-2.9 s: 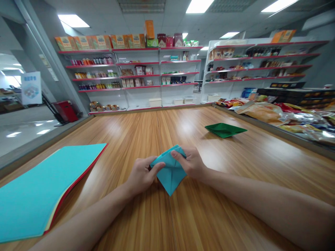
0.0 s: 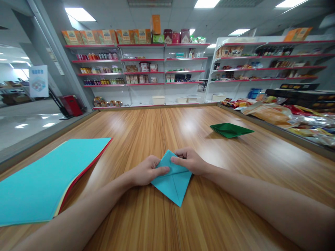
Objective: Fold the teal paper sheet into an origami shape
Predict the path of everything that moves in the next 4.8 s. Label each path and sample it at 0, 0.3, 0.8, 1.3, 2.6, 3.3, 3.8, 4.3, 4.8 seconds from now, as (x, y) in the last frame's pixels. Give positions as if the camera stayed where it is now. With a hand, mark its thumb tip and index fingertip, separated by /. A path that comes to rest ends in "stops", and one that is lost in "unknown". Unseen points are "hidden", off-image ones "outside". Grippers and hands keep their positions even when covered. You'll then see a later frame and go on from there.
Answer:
folded teal paper: (173, 178) (172, 159) (173, 162) (173, 170) (172, 169) (173, 170) (174, 169) (163, 141) (174, 157)
left hand: (170, 170)/(162, 180) (168, 158)/(168, 165) (169, 162)/(168, 170) (165, 153)/(158, 167) (165, 153)/(158, 165) (166, 152)/(157, 165) (167, 152)/(159, 166) (157, 143)/(157, 147) (171, 161)/(171, 167)
right hand: (171, 160)/(177, 166) (179, 149)/(178, 155) (176, 152)/(175, 159) (178, 146)/(183, 163) (174, 155)/(174, 164) (173, 166)/(168, 163) (173, 169)/(168, 162) (177, 150)/(175, 159) (174, 158)/(171, 156)

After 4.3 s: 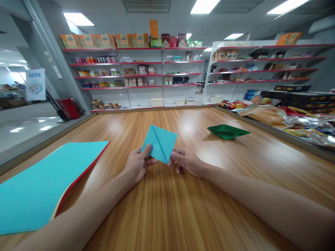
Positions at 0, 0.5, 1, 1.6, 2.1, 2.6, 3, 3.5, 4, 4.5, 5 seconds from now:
folded teal paper: (160, 144) (171, 160) (168, 164) (162, 159) (160, 156) (160, 154) (159, 155) (157, 154) (156, 155) (156, 158) (160, 152)
left hand: (153, 146)/(154, 150) (167, 164)/(167, 170) (167, 170)/(169, 167) (165, 162)/(165, 159) (163, 157)/(160, 156) (161, 156)/(162, 156) (159, 152)/(158, 155) (156, 149)/(155, 150) (151, 145)/(151, 151) (143, 142)/(144, 150) (161, 155)/(160, 159)
right hand: (173, 153)/(171, 162) (170, 161)/(168, 159) (170, 175)/(167, 170) (166, 170)/(170, 177) (165, 167)/(173, 181) (166, 168)/(176, 183) (165, 168)/(176, 183) (163, 167)/(175, 181) (160, 170)/(173, 183) (163, 170)/(176, 184) (168, 158)/(176, 178)

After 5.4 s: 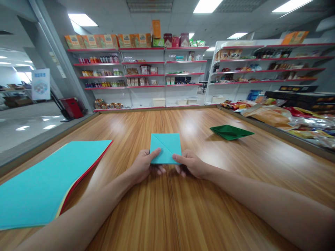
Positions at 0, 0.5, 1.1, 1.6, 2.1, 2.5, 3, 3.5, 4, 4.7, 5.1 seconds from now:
folded teal paper: (165, 149) (171, 153) (166, 147) (165, 147) (165, 152) (164, 158) (165, 158) (168, 163) (167, 162) (163, 158) (170, 182)
left hand: (162, 150)/(164, 161) (165, 158)/(163, 173) (162, 153)/(158, 169) (161, 152)/(158, 165) (160, 145)/(160, 156) (155, 142)/(149, 158) (155, 142)/(148, 158) (159, 144)/(152, 159) (159, 143)/(154, 159) (155, 142)/(149, 157) (168, 153)/(158, 169)
right hand: (173, 156)/(179, 174) (173, 163)/(177, 172) (173, 160)/(182, 180) (173, 160)/(185, 181) (171, 166)/(183, 184) (166, 176)/(174, 192) (163, 178)/(170, 190) (165, 187)/(172, 194) (166, 186)/(172, 192) (166, 183)/(173, 193) (173, 158)/(180, 170)

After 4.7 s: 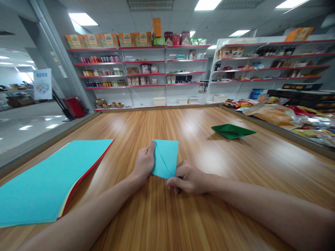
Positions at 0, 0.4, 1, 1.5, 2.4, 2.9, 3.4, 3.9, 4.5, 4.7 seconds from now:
folded teal paper: (165, 158) (172, 182) (168, 174) (168, 176) (165, 175) (173, 168) stops
left hand: (156, 141)/(150, 156) (170, 153)/(160, 169) (165, 150)/(162, 162) (164, 146)/(157, 161) (162, 146)/(153, 160) (172, 164)/(173, 159) (173, 166)/(173, 158) (173, 163)/(173, 167) (173, 165)/(172, 163) (173, 164)/(172, 163)
right hand: (168, 183)/(175, 193) (174, 158)/(181, 170) (172, 159)/(182, 169) (177, 163)/(186, 177) (178, 161)/(183, 178) (174, 161)/(175, 164) (174, 162)/(178, 166) (176, 158)/(174, 160) (175, 160)/(178, 164) (175, 160)/(177, 164)

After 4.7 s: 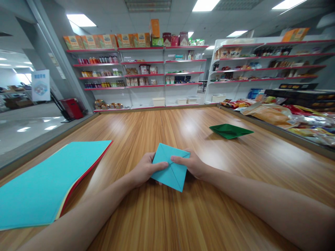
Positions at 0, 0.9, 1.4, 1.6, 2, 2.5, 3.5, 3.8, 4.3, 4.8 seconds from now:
folded teal paper: (171, 167) (171, 161) (171, 161) (171, 162) (170, 162) (167, 160) (167, 171) (166, 170) (168, 181) (168, 168)
left hand: (170, 164)/(170, 163) (165, 158)/(167, 157) (165, 158)/(168, 157) (166, 158)/(169, 157) (168, 162)/(170, 157) (166, 158)/(166, 155) (167, 171)/(170, 165) (167, 170)/(170, 165) (167, 180)/(168, 176) (165, 164)/(167, 160)
right hand: (172, 159)/(174, 163) (173, 154)/(171, 156) (173, 155)/(171, 157) (172, 155)/(173, 159) (173, 157)/(174, 160) (174, 153)/(180, 162) (173, 158)/(179, 167) (172, 158)/(179, 167) (174, 174)/(181, 177) (175, 167)/(179, 171)

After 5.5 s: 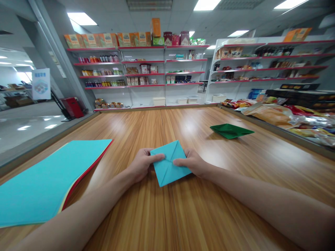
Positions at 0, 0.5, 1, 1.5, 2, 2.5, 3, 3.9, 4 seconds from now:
folded teal paper: (170, 163) (170, 171) (171, 168) (170, 170) stops
left hand: (165, 157)/(164, 159) (169, 167)/(164, 171) (166, 159)/(156, 171) (169, 164)/(157, 175) (163, 158)/(153, 174) (160, 155)/(155, 181) (171, 166)/(158, 177) (169, 163)/(157, 176) (168, 163)/(157, 175)
right hand: (173, 164)/(173, 165) (172, 171)/(168, 167) (171, 166)/(167, 163) stops

